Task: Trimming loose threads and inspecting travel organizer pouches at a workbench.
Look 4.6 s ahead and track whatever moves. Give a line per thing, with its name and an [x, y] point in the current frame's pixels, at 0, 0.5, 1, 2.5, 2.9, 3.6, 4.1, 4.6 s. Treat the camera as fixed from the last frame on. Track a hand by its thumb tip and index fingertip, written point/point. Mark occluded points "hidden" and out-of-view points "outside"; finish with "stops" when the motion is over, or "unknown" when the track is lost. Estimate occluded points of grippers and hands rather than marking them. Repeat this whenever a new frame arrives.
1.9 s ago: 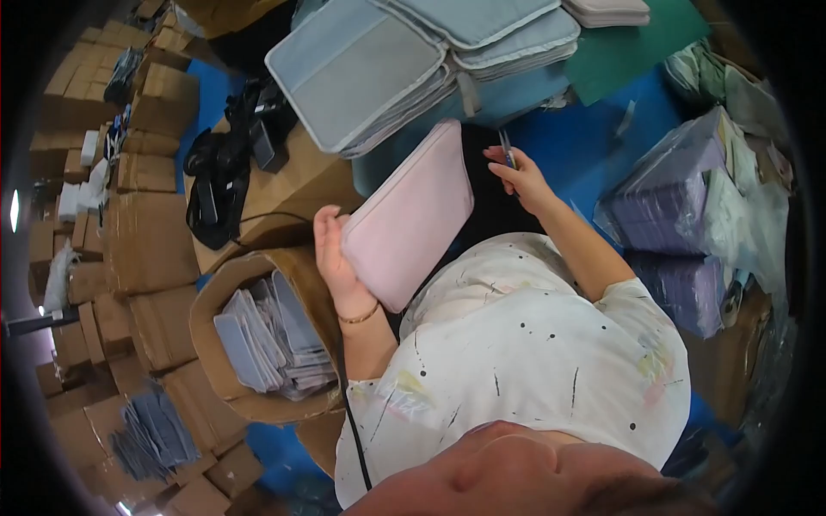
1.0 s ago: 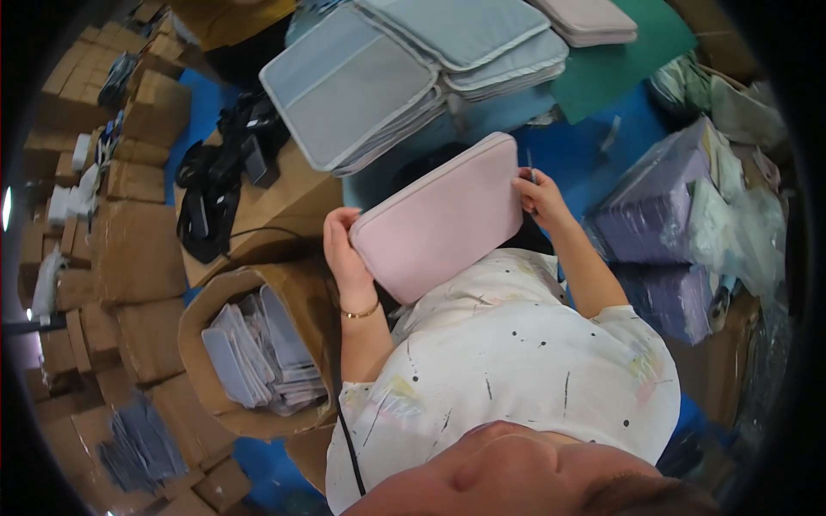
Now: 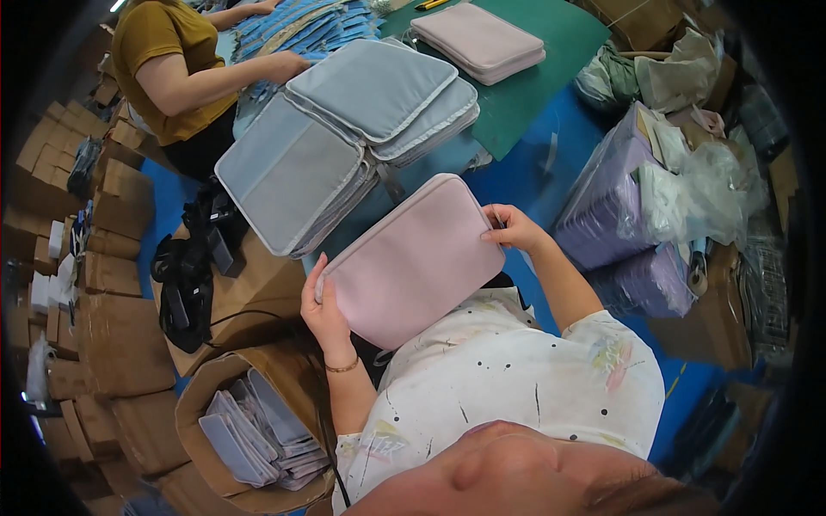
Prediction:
pink zippered pouch: [412, 262] [488, 36] [470, 9] [471, 30] stops
open gray-lined organizer pouch: [328, 119] [328, 119] [328, 119] [314, 133] [336, 166] [326, 159] [324, 151] [331, 153]
small thread snips: [497, 222] [550, 118] [531, 41] hidden [503, 147] [482, 95] [422, 84] [370, 147]
left hand: [330, 279]/[318, 260] [326, 295]/[325, 268] [344, 310]/[341, 292] [358, 227]/[338, 203] [340, 241]/[322, 226] [348, 235]/[360, 220] [338, 160]/[329, 149] [335, 157]/[332, 160]
right hand: [483, 239]/[476, 223] [554, 85]/[548, 93] [510, 26]/[510, 34] [424, 66]/[442, 53] [478, 149]/[481, 134] [457, 107]/[465, 96] [417, 97]/[415, 71] [376, 148]/[361, 128]

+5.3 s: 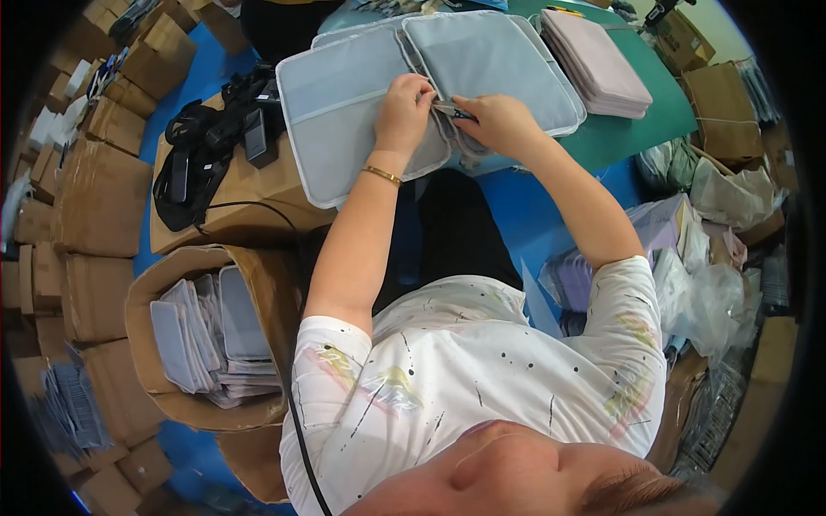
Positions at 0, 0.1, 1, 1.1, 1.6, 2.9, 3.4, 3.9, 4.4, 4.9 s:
small thread snips: [452, 111] [453, 110] [439, 102] [438, 102] [441, 102] [438, 101] [435, 102] [464, 99] [441, 98] [431, 99]
left hand: [432, 91]/[428, 90] [430, 88]/[426, 87] [426, 89]/[418, 89] [424, 90]/[418, 90] [424, 88]/[418, 91] [417, 110]/[418, 110] [417, 104]/[416, 108] [414, 108]/[425, 99] [414, 114]/[422, 104] [412, 115]/[428, 102]
right hand: [460, 121]/[458, 100] [460, 122]/[458, 98] [449, 112]/[461, 112] [448, 113]/[459, 110] [451, 113]/[458, 105] [459, 109]/[460, 111] [460, 107]/[459, 110] [474, 104]/[469, 93] [459, 98]/[462, 100] [458, 102]/[460, 104]

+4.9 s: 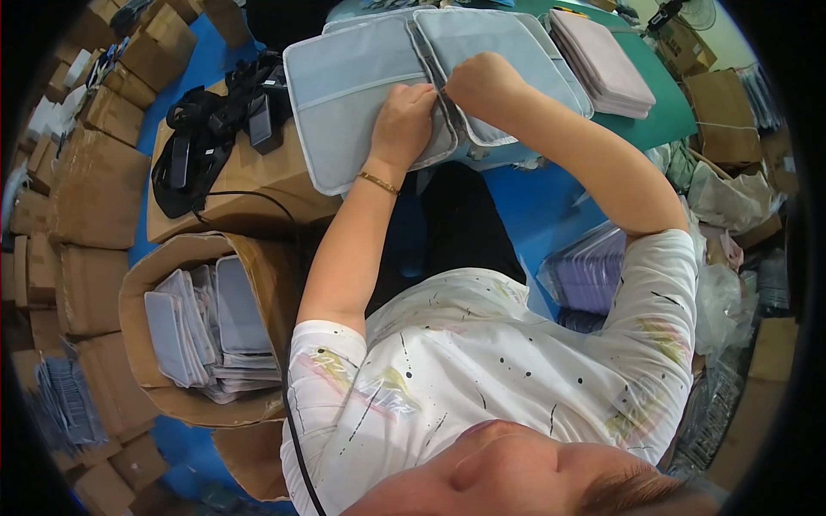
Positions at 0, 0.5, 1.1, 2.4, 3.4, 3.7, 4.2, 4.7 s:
open gray-lined organizer pouch: [436, 81] [437, 80] [435, 85] [427, 85] [428, 87] [433, 87] [441, 91] [463, 79]
small thread snips: [443, 89] [469, 54] [478, 64] [456, 74] [485, 56] [486, 50] [486, 60] [497, 53]
left hand: [424, 105]/[440, 92] [431, 93]/[430, 82] [424, 57]/[425, 55] [420, 65]/[423, 60] [414, 63]/[411, 52] [422, 75]/[419, 58] [432, 70]/[422, 57] [443, 61]/[441, 60]
right hand: [470, 94]/[471, 96] [469, 64]/[475, 50] [470, 75]/[477, 64] [459, 77]/[462, 63] [478, 59]/[478, 50] [484, 58]/[482, 51] [481, 65]/[481, 55] [496, 62]/[495, 50]

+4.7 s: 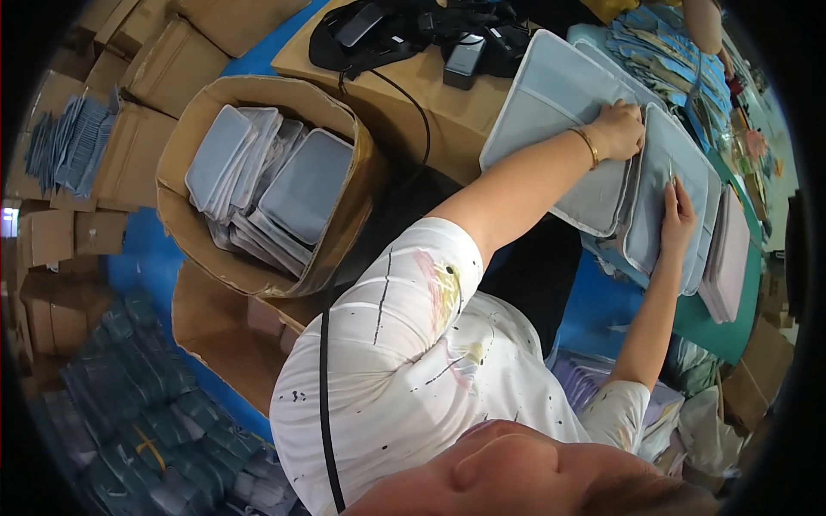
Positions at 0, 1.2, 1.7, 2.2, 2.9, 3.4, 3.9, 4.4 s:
small thread snips: [672, 181] [647, 159] [644, 154] [675, 178] [659, 179] [652, 186] [650, 185] [676, 183]
left hand: [634, 148]/[632, 145] [631, 142]/[626, 137] [631, 141]/[627, 136] [633, 151]/[631, 143] [628, 161]/[624, 151] [627, 164]/[623, 155] [628, 162]/[623, 153] [623, 191]/[622, 183]
right hand: [667, 186]/[673, 176] [649, 164]/[658, 163] [648, 158]/[656, 167] [667, 181]/[677, 173] [655, 189]/[664, 175] [650, 195]/[657, 178] [652, 194]/[659, 182] [669, 184]/[674, 182]

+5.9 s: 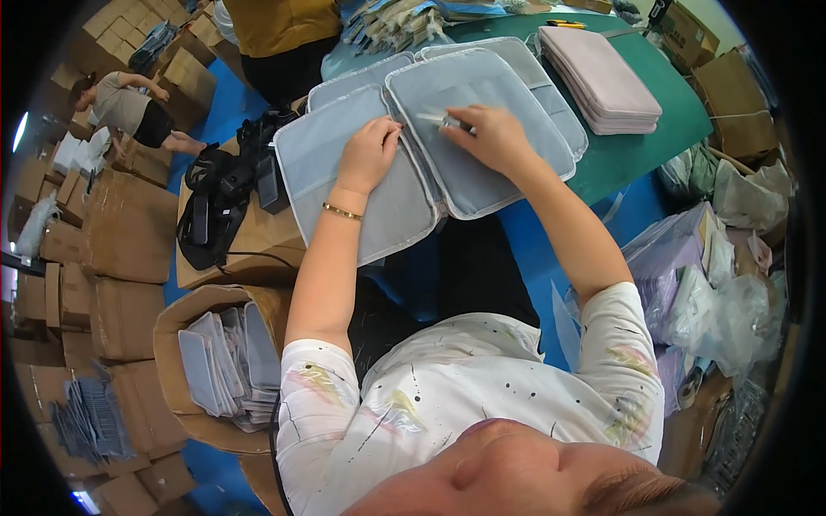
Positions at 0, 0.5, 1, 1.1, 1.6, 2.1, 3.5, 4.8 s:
small thread snips: [447, 121] [410, 137] [414, 136] [438, 120] [450, 108] [439, 128] [537, 207] [495, 172]
left hand: [396, 132]/[394, 128] [397, 131]/[393, 129] [395, 131]/[392, 129] [390, 129]/[389, 127] [406, 155]/[403, 150] [397, 143]/[397, 145] [426, 264]/[407, 235] [427, 174]/[419, 172]
right hand: [446, 130]/[449, 112] [419, 146]/[431, 141] [425, 141]/[436, 137] [438, 126]/[445, 119] [449, 116]/[453, 105] [442, 133]/[445, 116] [529, 218]/[535, 197] [485, 184]/[495, 160]

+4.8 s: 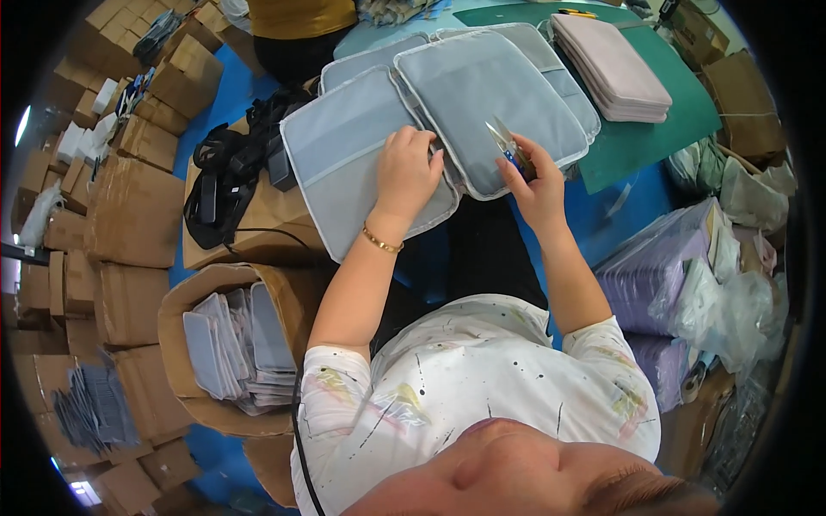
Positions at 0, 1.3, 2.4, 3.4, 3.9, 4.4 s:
open gray-lined organizer pouch: [426, 130] [426, 132] [431, 146] [437, 158] [429, 164] [436, 151]
small thread snips: [510, 150] [505, 112] [598, 182] [606, 197] [597, 202] [601, 188]
left hand: [442, 150]/[433, 148] [408, 186]/[410, 190] [407, 237]/[409, 219] [437, 248]/[426, 229] [428, 251]/[418, 232] [466, 294]/[476, 279]
right hand: [500, 162]/[509, 138] [502, 126]/[513, 107] [582, 180]/[582, 167] [585, 195]/[585, 181] [576, 199]/[578, 183] [582, 181]/[594, 171]

